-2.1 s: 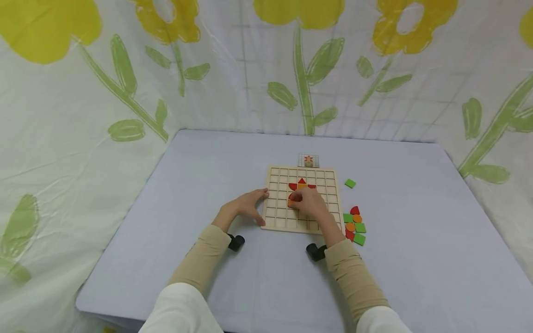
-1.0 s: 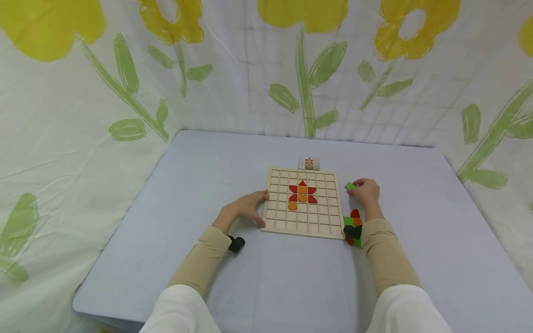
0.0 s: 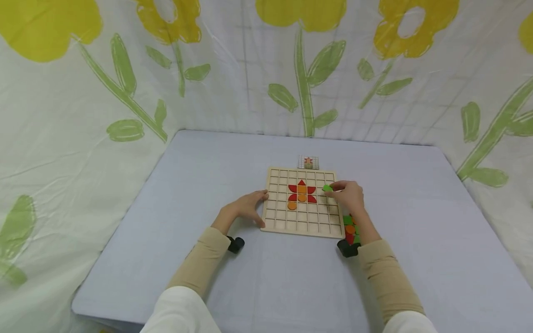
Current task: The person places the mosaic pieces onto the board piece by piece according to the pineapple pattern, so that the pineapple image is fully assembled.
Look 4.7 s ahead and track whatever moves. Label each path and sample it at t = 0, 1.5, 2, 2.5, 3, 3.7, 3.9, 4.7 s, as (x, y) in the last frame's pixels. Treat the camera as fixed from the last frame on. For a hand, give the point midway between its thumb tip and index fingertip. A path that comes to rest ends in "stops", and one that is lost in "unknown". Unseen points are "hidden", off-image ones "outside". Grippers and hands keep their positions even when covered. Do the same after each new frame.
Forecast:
green square tile: (327, 189) (302, 205) stops
orange round tile: (357, 220) (357, 220) (357, 220) (357, 220) (356, 219) (357, 220) (357, 220) (350, 209)
right hand: (325, 190) (299, 205) (303, 203) (339, 204) (357, 221) (354, 222) (355, 222) (346, 209)

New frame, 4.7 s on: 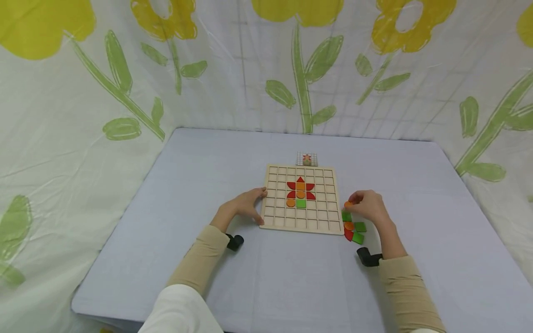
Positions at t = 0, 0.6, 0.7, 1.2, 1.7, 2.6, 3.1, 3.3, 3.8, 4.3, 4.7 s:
orange round tile: (348, 205) (324, 202) (321, 202) (314, 201) stops
right hand: (344, 206) (318, 203) (317, 202) (309, 202) (307, 203) (317, 197) (347, 212) stops

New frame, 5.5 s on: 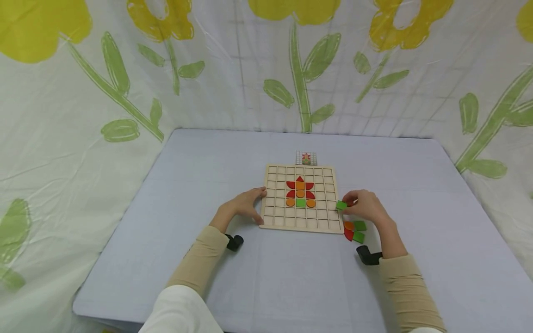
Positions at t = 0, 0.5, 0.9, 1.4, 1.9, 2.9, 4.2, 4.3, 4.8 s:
green square tile: (341, 205) (320, 207) (304, 212) (293, 211) stops
orange round tile: (349, 226) (349, 226) (349, 226) (349, 226) (349, 226) (349, 226) (347, 215) (347, 214) (322, 211)
right hand: (339, 208) (315, 209) (301, 213) (289, 214) (286, 212) (321, 207) (344, 217) (344, 215) (317, 211)

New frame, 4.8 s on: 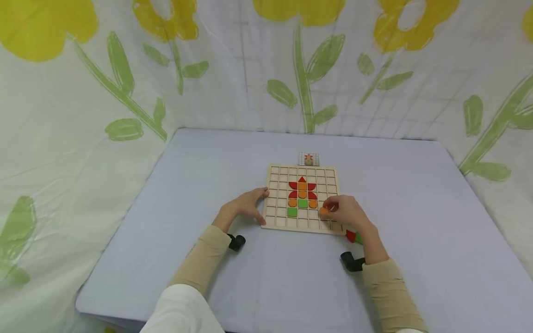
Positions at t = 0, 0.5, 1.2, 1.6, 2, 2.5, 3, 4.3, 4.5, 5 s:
orange round tile: (324, 212) (303, 213) stops
green square tile: (362, 227) (362, 227) (362, 227) (362, 227) (362, 227) (364, 226) (340, 212) (313, 214) stops
right hand: (319, 212) (299, 215) (298, 214) (302, 212) (353, 226) (363, 227) (337, 214) (312, 214) (313, 214) (345, 229)

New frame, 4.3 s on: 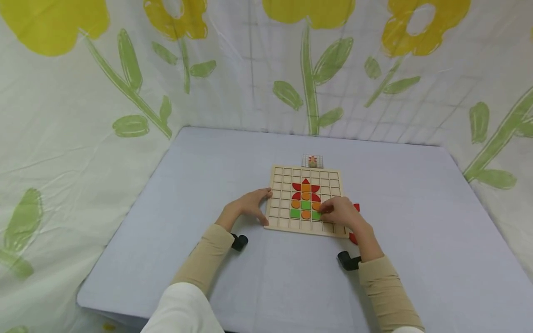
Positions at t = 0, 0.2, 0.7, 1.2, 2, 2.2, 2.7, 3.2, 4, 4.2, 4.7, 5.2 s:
red quarter-circle tile: (353, 239) (353, 239) (353, 239) (354, 232) (307, 221) (299, 221) stops
green square tile: (366, 241) (366, 241) (366, 241) (366, 241) (366, 241) (366, 241) (366, 241) (366, 241) (366, 241) (366, 241) (365, 240) (355, 229)
right hand: (315, 216) (316, 216) (349, 231) (351, 237) (303, 225) (296, 226) (291, 226) (291, 225) (335, 219) (349, 227) (361, 244) (351, 233)

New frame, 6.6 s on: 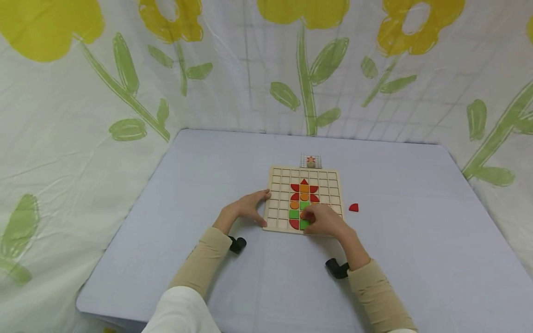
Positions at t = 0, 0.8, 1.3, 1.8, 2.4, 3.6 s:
red quarter-circle tile: (354, 207) (354, 207) (355, 207) (364, 217) (361, 217) (329, 222)
right hand: (299, 227) (318, 214) (350, 209) (362, 215) (357, 222) (322, 225)

